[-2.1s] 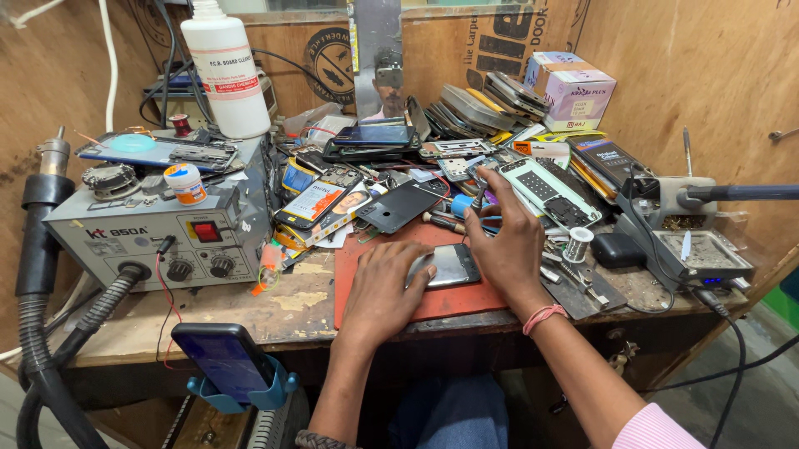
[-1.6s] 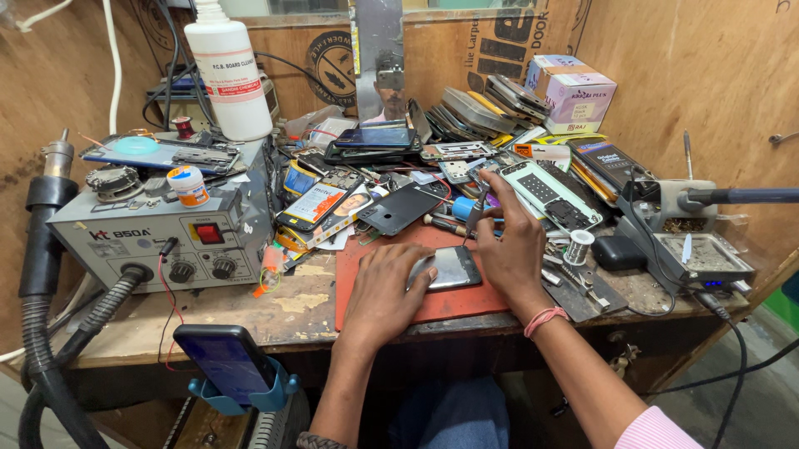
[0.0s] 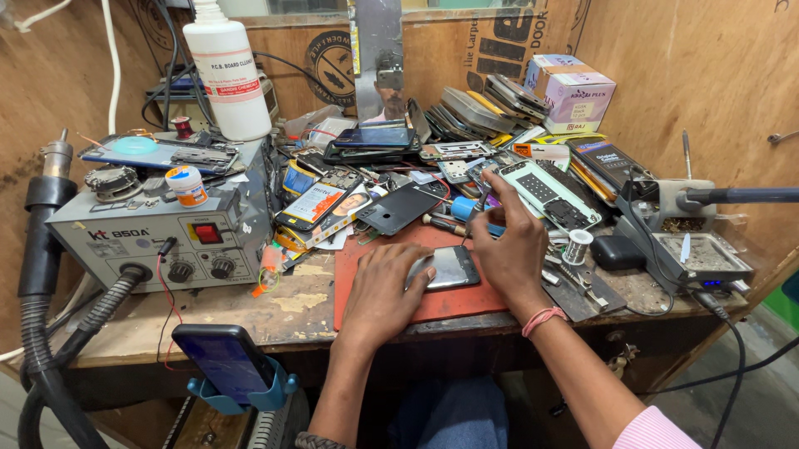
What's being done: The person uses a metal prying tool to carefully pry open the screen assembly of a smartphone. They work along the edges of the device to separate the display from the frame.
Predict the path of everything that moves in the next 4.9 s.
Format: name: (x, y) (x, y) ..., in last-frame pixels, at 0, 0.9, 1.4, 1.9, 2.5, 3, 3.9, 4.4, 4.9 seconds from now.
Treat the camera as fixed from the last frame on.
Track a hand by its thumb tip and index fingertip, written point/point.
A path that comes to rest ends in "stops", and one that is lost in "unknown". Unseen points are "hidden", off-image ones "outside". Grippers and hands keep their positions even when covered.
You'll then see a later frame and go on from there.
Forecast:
left hand: (429, 271)/(427, 255) (428, 271)/(426, 254) (428, 271)/(426, 255) (428, 272)/(426, 256) (428, 272)/(426, 255) (428, 272)/(425, 253) (340, 259)/(332, 255) (329, 258)/(333, 249) (443, 285)/(429, 248)
right hand: (480, 213)/(485, 170) (477, 212)/(486, 172) (471, 213)/(484, 171) (482, 214)/(487, 171) (481, 216)/(488, 171) (472, 211)/(486, 177) (470, 212)/(484, 177) (475, 209)/(489, 176) (483, 209)/(503, 180)

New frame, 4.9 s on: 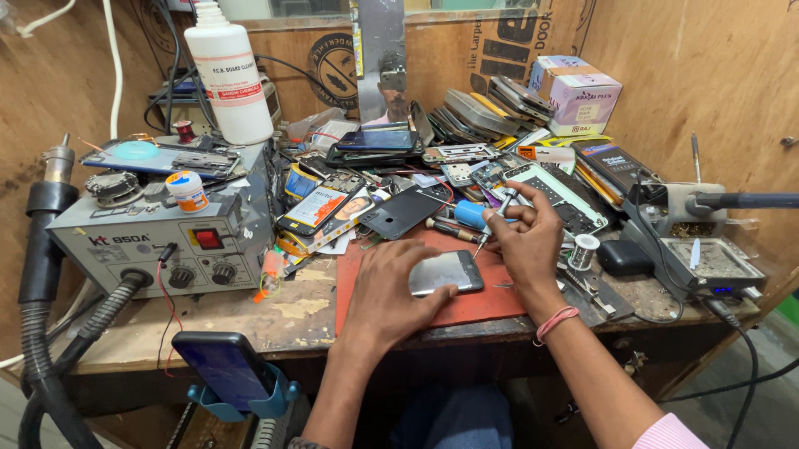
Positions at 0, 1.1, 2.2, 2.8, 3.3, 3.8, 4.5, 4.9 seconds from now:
smartphone with exposed silver back: (427, 274) (427, 268) (429, 276) (443, 270) (437, 270) stops
slim metal screwdriver-like prying tool: (493, 222) (503, 216) (481, 220) (474, 222) (462, 225) (438, 227) (437, 237) (434, 241)
left hand: (447, 291)/(432, 254) (439, 294)/(432, 237) (434, 300)/(419, 246) (428, 292)/(413, 241) (402, 297)/(394, 267) (403, 294)/(401, 279) (402, 295)/(408, 280) (403, 295)/(408, 280)
right hand: (486, 214)/(507, 184) (500, 202)/(520, 177) (478, 214)/(496, 183) (468, 225)/(490, 182) (456, 233)/(472, 184) (430, 234)/(445, 182) (430, 246)/(436, 197) (427, 248)/(434, 197)

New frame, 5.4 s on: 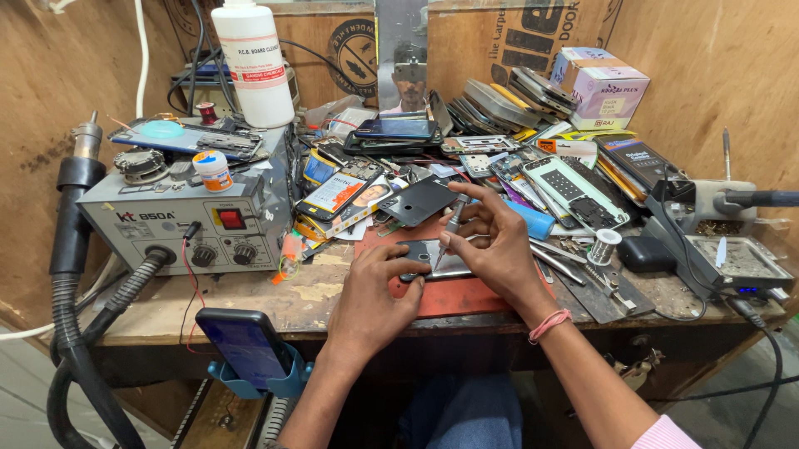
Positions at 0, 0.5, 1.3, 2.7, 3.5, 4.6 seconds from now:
left hand: (418, 280)/(423, 266) (417, 280)/(423, 267) (417, 279)/(422, 266) (417, 280)/(423, 265) (407, 264)/(400, 266) (389, 251)/(381, 276)
right hand: (441, 238)/(449, 186) (422, 250)/(427, 198) (432, 241)/(429, 191) (435, 238)/(440, 187) (442, 236)/(444, 188) (440, 234)/(442, 187)

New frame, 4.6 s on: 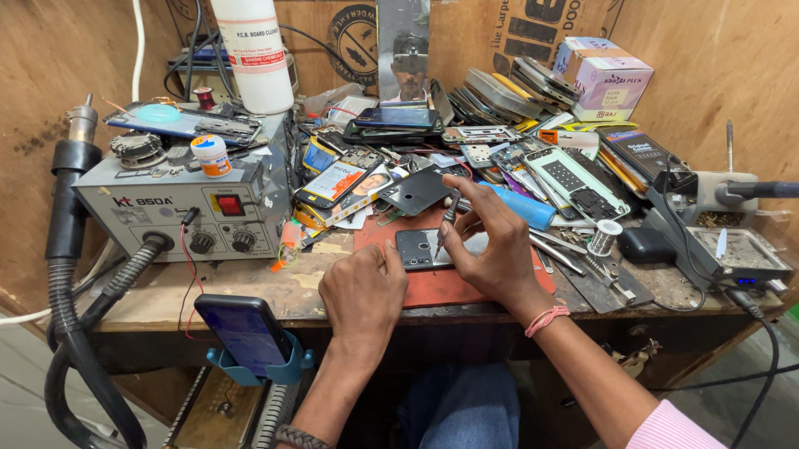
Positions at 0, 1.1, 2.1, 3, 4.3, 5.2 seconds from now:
left hand: (389, 242)/(381, 267) (400, 255)/(393, 254) stops
right hand: (442, 225)/(445, 178) (444, 221)/(448, 178) (449, 218)/(446, 174) (450, 220)/(446, 176) (461, 221)/(450, 176) (456, 228)/(450, 176)

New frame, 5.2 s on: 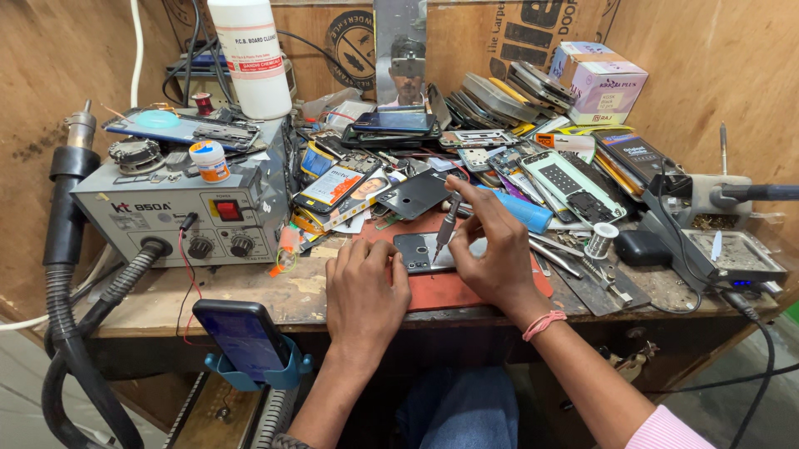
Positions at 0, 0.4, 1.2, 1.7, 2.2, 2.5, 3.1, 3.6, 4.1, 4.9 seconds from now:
slim metal screwdriver-like prying tool: (447, 226) (447, 225) (445, 217) (465, 202) (471, 202) (460, 206) (449, 217) (447, 217) stops
left hand: (399, 259)/(391, 257) (399, 259)/(392, 256) (417, 267)/(412, 256) (360, 251)/(360, 245) (326, 272)/(337, 259) (383, 254)/(386, 245) (413, 265)/(416, 258) stops
right hand: (456, 229)/(450, 178) (444, 230)/(450, 177) (444, 219)/(454, 178) (472, 199)/(488, 166) (474, 196)/(489, 164) (462, 201)/(473, 165) (447, 213)/(457, 172) (441, 216)/(453, 172) (430, 223)/(443, 181) (431, 226)/(443, 175)

